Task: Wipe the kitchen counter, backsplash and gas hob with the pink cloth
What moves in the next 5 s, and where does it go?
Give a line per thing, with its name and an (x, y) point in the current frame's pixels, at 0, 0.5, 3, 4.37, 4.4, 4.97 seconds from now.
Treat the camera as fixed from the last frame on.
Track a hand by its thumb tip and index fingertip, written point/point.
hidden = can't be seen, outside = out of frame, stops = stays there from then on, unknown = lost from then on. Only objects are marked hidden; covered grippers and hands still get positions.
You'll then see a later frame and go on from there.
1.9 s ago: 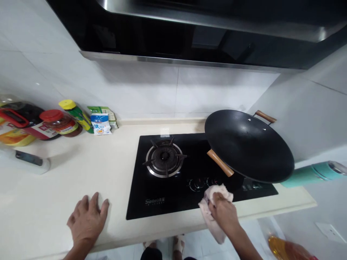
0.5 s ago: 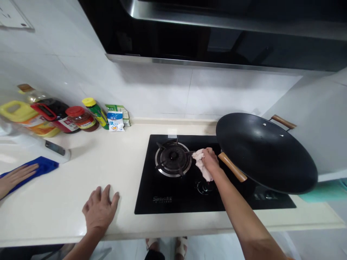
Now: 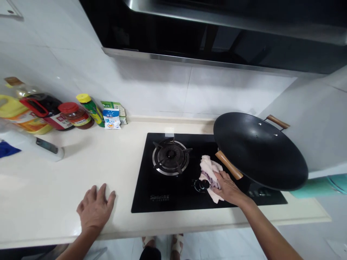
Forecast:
pink cloth: (210, 176) (201, 159) hidden (259, 202) (261, 203) (184, 217)
right hand: (212, 186)/(210, 173) (202, 164)/(203, 156) unknown

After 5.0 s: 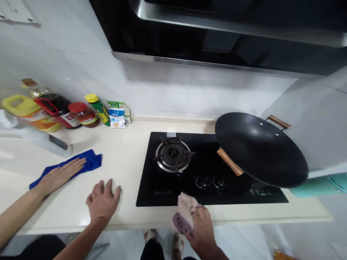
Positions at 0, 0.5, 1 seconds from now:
pink cloth: (185, 212) (156, 198) (154, 187)
right hand: (186, 229)/(189, 215) (164, 200)/(165, 184) (146, 205)/(147, 188)

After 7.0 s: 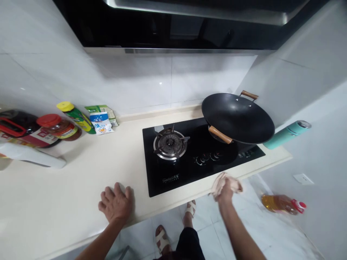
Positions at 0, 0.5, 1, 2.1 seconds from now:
pink cloth: (225, 185) (214, 208) (231, 156) (180, 176)
right hand: (224, 177)/(221, 177) (209, 205)/(206, 210) (227, 157)/(229, 150) (181, 185)/(178, 175)

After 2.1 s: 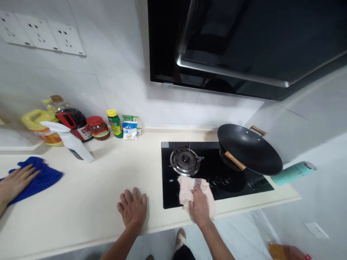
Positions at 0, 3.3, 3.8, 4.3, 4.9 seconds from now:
pink cloth: (192, 193) (157, 150) (193, 147) (203, 154) (173, 143)
left hand: (142, 196)/(134, 190) (127, 181)/(118, 179) (128, 178)/(120, 177) stops
right hand: (193, 202)/(191, 192) (157, 155)/(150, 151) (192, 148)/(191, 144) (201, 153)/(203, 150) (175, 147)/(170, 144)

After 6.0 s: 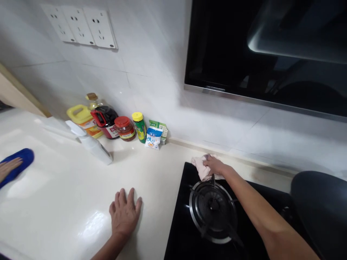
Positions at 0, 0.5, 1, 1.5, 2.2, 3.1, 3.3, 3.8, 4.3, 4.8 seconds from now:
pink cloth: (204, 167) (190, 176) (218, 171) (194, 170) (157, 168) (158, 197) (147, 227) (166, 232) (171, 232) (171, 232)
right hand: (210, 175)/(204, 167) (193, 184)/(186, 177) (217, 171)/(217, 165) unknown

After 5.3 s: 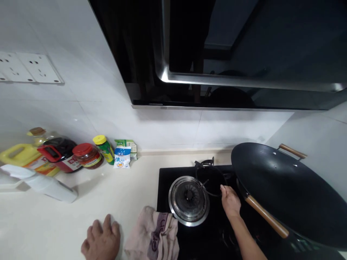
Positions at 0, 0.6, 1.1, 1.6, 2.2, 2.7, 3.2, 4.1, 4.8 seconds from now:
pink cloth: (153, 235) (153, 235) (153, 235) (151, 213) (185, 171) (177, 174) (175, 225) (193, 178) (207, 233)
black burner grate: (209, 178) (218, 172) stops
left hand: (113, 223)/(109, 216) (114, 220)/(110, 215) (114, 222)/(110, 216) (113, 224)/(109, 218) (113, 225)/(109, 219) (114, 223)/(109, 217) (116, 224)/(113, 216) (151, 223)/(153, 211) (154, 223)/(154, 209)
right hand: (222, 185)/(221, 191) (226, 180)/(225, 185) (194, 211)/(195, 199) (157, 223)/(155, 213) (191, 178)/(190, 173) (170, 179)/(178, 174) (169, 239)/(173, 222) (183, 184)/(184, 176) (203, 205)/(203, 204)

